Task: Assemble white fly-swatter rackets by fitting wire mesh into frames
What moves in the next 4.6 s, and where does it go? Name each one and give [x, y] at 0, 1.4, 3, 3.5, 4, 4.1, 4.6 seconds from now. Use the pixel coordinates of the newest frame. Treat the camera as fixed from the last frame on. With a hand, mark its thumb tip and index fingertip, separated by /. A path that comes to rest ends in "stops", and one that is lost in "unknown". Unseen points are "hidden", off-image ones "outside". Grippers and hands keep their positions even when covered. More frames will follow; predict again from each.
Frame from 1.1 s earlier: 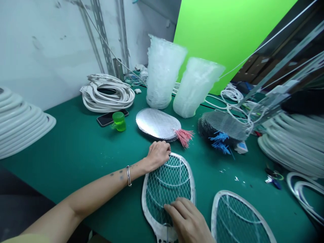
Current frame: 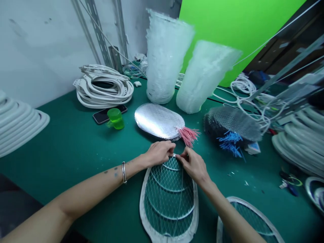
clear plastic spacer grid: [170, 194] [173, 203] [173, 203] [173, 203] [173, 203] [173, 203] hidden
silver mesh sheet with red wire: [159, 121] [159, 121] [159, 121] [160, 121] [157, 120] [153, 119] [182, 203]
left hand: [172, 154]/[172, 155] outside/[159, 241] [161, 130]/[162, 123] [168, 124]/[162, 114] [155, 122]/[160, 112] [146, 117]/[156, 111] [155, 202]/[176, 214]
right hand: [178, 155]/[183, 158] outside unknown

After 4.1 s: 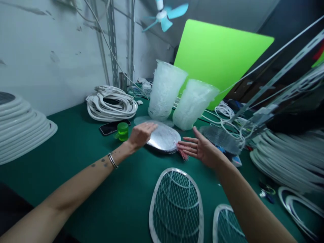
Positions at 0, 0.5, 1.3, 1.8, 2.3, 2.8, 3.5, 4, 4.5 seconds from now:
silver mesh sheet with red wire: [156, 133] [181, 211] [178, 215] [177, 214] [177, 210] [179, 215] stops
left hand: [152, 131]/[159, 127] [158, 209]/[177, 217] [176, 204]/[184, 197] [192, 212]/[193, 192] [190, 210]/[192, 193] [174, 201]/[181, 181] outside outside outside
right hand: [190, 130]/[181, 140] outside/[180, 231] [180, 238]/[179, 234] [180, 237]/[178, 235] outside outside/[173, 202] outside/[169, 203] stops

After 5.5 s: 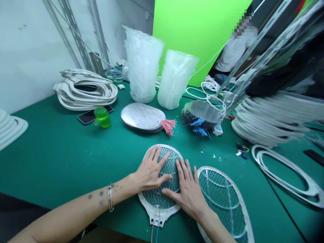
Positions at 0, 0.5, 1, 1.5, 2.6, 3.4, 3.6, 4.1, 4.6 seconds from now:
white racket cover frame with mesh: [223, 205] [223, 200] [222, 192] [161, 175] [163, 177] stops
left hand: [171, 176]/[169, 153] [175, 180]/[173, 157] [183, 164]/[180, 155] [144, 157]/[147, 152] [146, 154]/[145, 158] [144, 161]/[140, 164] [143, 162]/[141, 165] stops

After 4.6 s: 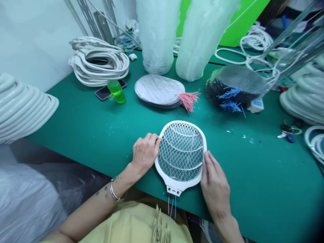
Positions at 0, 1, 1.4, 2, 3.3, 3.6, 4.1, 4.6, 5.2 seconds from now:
small green bottle: [117, 92] [117, 92] [117, 92] [117, 92] [117, 92] [117, 92] [130, 117] [151, 157] [166, 180]
left hand: [160, 139]/[157, 143] [162, 172]/[166, 135] [161, 173]/[166, 135] [187, 138]/[190, 122] [182, 127]/[186, 121] [182, 128]/[186, 119] [139, 90]/[129, 78] [157, 167]/[159, 142] [169, 196]/[178, 176]
right hand: [203, 165]/[207, 152] [184, 179]/[202, 151] [184, 182]/[203, 146] [183, 183]/[200, 144] [182, 153]/[197, 130] [184, 154]/[200, 130] [179, 176]/[190, 144] [178, 181]/[189, 144] [176, 181]/[190, 144]

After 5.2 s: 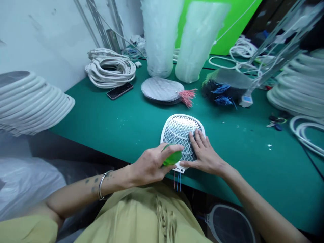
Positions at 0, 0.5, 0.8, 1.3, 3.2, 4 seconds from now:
small green bottle: [172, 156] [159, 141] [162, 148] [161, 119] [207, 144] hidden
left hand: [176, 164]/[182, 145] [170, 153]/[172, 133] [167, 152]/[171, 133] [169, 126]/[168, 109] [217, 159]/[227, 134] unknown
right hand: [180, 162]/[191, 133] [180, 162]/[190, 132] [181, 163]/[190, 132] [181, 162]/[189, 132] [204, 146]/[194, 132] [207, 146]/[216, 135]

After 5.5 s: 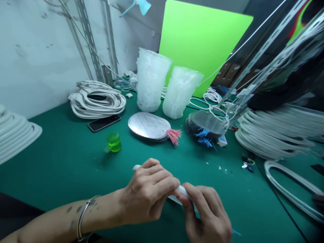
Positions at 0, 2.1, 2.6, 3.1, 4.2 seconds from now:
white racket cover frame with mesh: [175, 189] outside outside outside hidden
empty white racket frame: hidden hidden [94, 82] [121, 103] [117, 220]
empty white racket frame: hidden hidden hidden [107, 58] [209, 220]
left hand: [175, 190]/[180, 190] [89, 76]/[86, 77] [96, 77]/[93, 75] [72, 75]/[84, 84] [135, 150]/[135, 141]

